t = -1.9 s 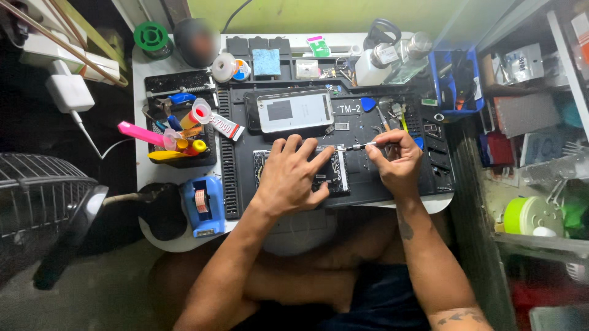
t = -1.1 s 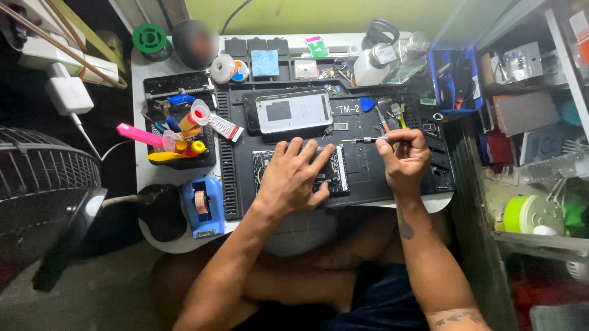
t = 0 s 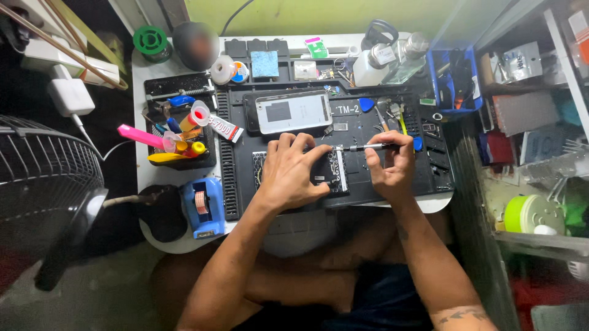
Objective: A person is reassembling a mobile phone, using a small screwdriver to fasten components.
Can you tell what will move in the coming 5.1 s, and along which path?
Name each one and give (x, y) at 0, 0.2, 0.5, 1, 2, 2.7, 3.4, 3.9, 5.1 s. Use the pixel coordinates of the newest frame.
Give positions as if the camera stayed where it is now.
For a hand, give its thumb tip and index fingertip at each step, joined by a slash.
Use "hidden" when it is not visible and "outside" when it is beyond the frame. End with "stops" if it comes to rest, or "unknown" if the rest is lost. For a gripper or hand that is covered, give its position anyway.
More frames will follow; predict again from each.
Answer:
black precision screwdriver: (370, 146) (370, 146) (368, 146) (348, 140) (343, 133) (343, 135) (342, 133) (343, 133) (339, 144)
left hand: (324, 189)/(326, 152) (324, 189)/(326, 152) (323, 189)/(326, 153) (322, 188)/(324, 150) (309, 189)/(310, 165) stops
right hand: (366, 148)/(381, 140) (366, 148)/(381, 140) (365, 145)/(378, 141) (348, 138)/(349, 139) (342, 133)/(348, 128) (339, 135)/(347, 129) (338, 137)/(344, 128) (339, 140)/(346, 129) (338, 134)/(349, 135)

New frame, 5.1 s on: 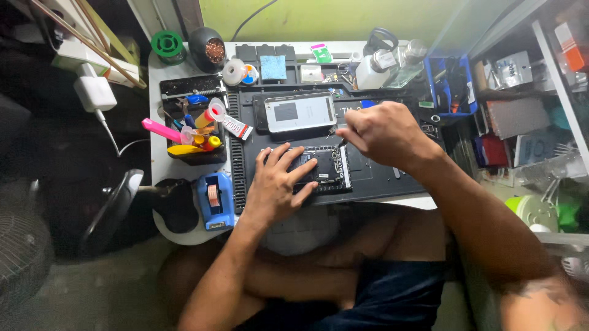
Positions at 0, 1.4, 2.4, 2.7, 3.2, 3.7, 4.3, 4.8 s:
black precision screwdriver: (344, 140) (344, 141) (351, 130) (350, 127) (421, 160) (417, 159) (396, 144) (360, 140)
left hand: (315, 184)/(315, 163) (316, 184)/(315, 162) (316, 185)/(315, 163) (317, 185)/(317, 164) (317, 183)/(317, 162) (317, 183)/(317, 162) (318, 172)/(316, 150) (320, 158)/(327, 147)
right hand: (343, 131)/(353, 132) (346, 137)/(352, 130) (346, 140)/(350, 133) (340, 142)/(342, 138) (408, 164)/(411, 158) (402, 164)/(405, 158) (385, 147)/(391, 140) (348, 143)/(356, 137)

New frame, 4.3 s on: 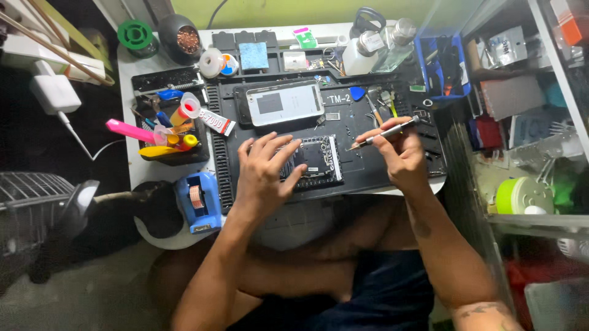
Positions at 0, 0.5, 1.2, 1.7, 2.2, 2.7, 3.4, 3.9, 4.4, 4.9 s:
black precision screwdriver: (387, 133) (347, 132) (348, 131) (348, 132) (346, 132) (349, 130) (336, 132) (327, 131) (319, 134) (316, 139)
left hand: (306, 167)/(302, 143) (307, 152)/(313, 140) (303, 149)/(307, 147) (303, 148)/(306, 144) (302, 148)/(304, 143) (306, 152)/(303, 138) (303, 180)/(305, 156) stops
right hand: (375, 138)/(381, 130) (335, 135)/(344, 128) (334, 134)/(343, 127) (338, 134)/(347, 128) (335, 133)/(344, 127) (338, 133)/(347, 127) (321, 143)/(339, 111) (315, 143)/(325, 110) (311, 145)/(321, 110) (312, 138)/(315, 134)

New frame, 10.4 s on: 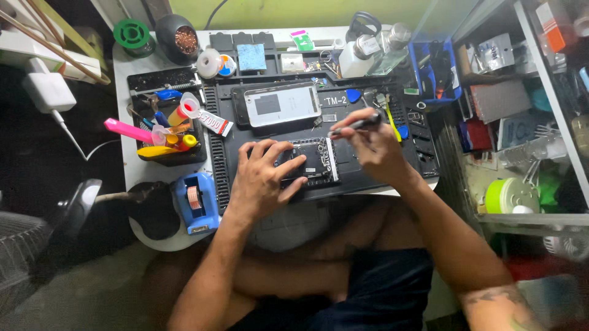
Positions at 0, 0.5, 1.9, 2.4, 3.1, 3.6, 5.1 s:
black precision screwdriver: (359, 125) (387, 161) (385, 139) (388, 131) (360, 132) (353, 134) (331, 149)
left hand: (301, 179)/(305, 159) (302, 179)/(304, 159) (322, 134)/(323, 132) (320, 127)/(325, 128) (313, 142)/(320, 136) (306, 139)/(311, 136) (305, 178)/(293, 150)
right hand: (337, 133)/(337, 129) (374, 159)/(379, 157) (376, 138)/(375, 135) (386, 129)/(383, 127) (359, 129)/(357, 128) (352, 132)/(350, 130) (315, 154)/(319, 148)

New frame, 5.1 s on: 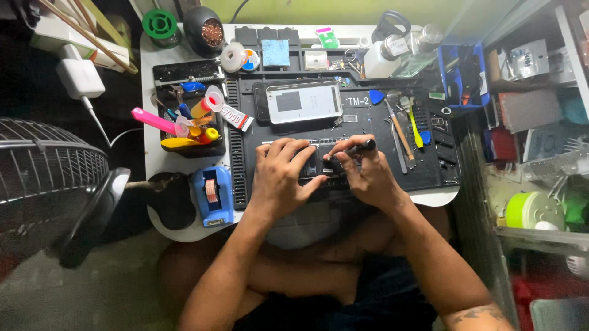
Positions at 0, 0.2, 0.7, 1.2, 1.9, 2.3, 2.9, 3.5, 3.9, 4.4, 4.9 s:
black precision screwdriver: (353, 151) (352, 150) (341, 147) (335, 152) (334, 147) (332, 150) (334, 151) (330, 153) (333, 152) stops
right hand: (336, 155)/(340, 149) (337, 154)/(340, 148) (328, 155)/(337, 131) (338, 152)/(336, 144) (335, 151)/(329, 131) (332, 148)/(338, 139) stops

